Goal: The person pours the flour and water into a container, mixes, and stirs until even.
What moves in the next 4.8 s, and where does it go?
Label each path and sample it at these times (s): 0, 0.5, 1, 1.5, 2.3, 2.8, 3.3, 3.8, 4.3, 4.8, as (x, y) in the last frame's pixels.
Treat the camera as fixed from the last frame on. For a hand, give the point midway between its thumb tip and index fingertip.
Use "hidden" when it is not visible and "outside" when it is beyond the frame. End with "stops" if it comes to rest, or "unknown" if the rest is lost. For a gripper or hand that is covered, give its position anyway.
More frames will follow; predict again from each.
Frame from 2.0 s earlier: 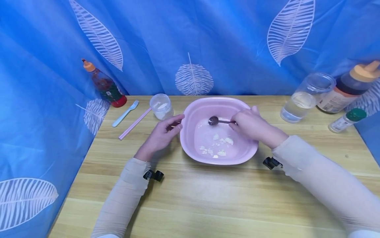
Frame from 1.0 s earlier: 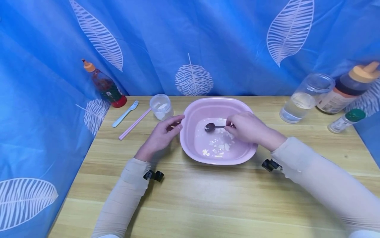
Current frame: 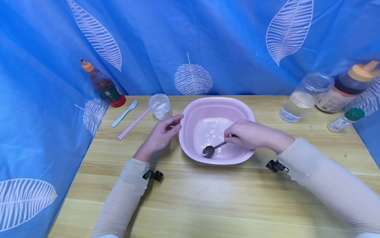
dark metal spoon: (217, 147) (214, 144) (214, 127) (223, 120) (233, 119) (219, 127) (226, 129) (226, 123) (221, 130) (227, 133)
right hand: (227, 143) (224, 139) (225, 127) (233, 119) (239, 116) (227, 128) (235, 126) (236, 122) (232, 128) (237, 130)

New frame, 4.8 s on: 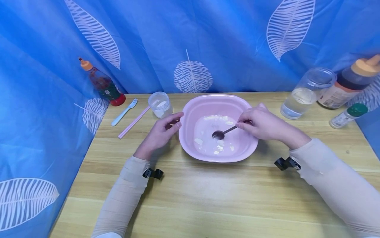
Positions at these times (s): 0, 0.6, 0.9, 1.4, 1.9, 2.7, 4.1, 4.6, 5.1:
dark metal spoon: (227, 131) (217, 129) (227, 119) (233, 121) (228, 126) (230, 124) (226, 127) (225, 130) (227, 123)
right hand: (238, 128) (228, 126) (236, 117) (243, 119) (240, 123) (242, 118) (239, 123) (236, 124) (240, 118)

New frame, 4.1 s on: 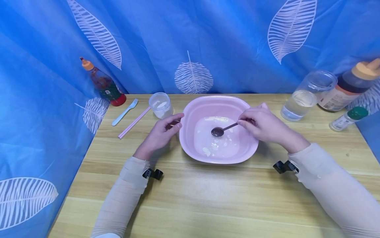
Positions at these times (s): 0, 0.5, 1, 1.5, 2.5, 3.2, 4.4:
dark metal spoon: (227, 128) (225, 131) (228, 124) (224, 140) (226, 128) (232, 133) (223, 140)
right hand: (239, 125) (237, 126) (241, 120) (236, 132) (237, 122) (241, 127) (235, 133)

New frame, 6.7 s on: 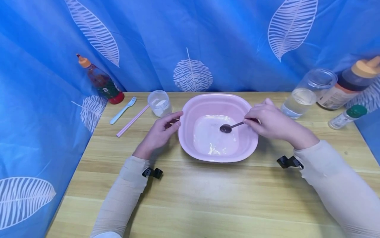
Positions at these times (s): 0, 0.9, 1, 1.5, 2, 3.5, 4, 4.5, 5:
dark metal spoon: (235, 126) (236, 125) (235, 121) (215, 121) (213, 137) (213, 125) (213, 136) (223, 128) (215, 141)
right hand: (244, 124) (246, 125) (244, 122) (225, 125) (225, 135) (222, 128) (226, 135) (235, 129) (230, 139)

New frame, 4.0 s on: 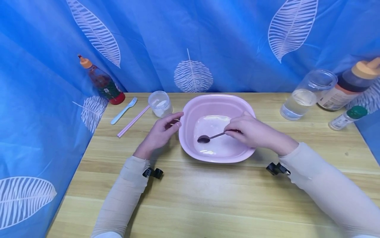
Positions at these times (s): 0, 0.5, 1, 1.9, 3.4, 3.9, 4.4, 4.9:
dark metal spoon: (214, 137) (224, 129) (215, 141) (232, 119) (218, 138) (222, 124) (226, 118) (234, 120)
right hand: (227, 135) (236, 129) (230, 139) (243, 120) (233, 137) (234, 125) (237, 120) (247, 124)

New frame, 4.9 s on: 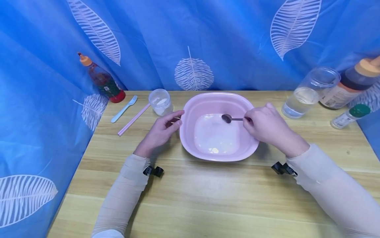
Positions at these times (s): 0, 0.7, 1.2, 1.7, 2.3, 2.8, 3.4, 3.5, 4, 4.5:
dark metal spoon: (236, 119) (217, 121) (212, 140) (215, 143) (228, 120) (242, 118) (234, 131) (229, 133) (222, 128) (224, 120)
right hand: (248, 123) (229, 126) (228, 141) (231, 142) (242, 124) (253, 119) (244, 129) (239, 132) (233, 128) (232, 122)

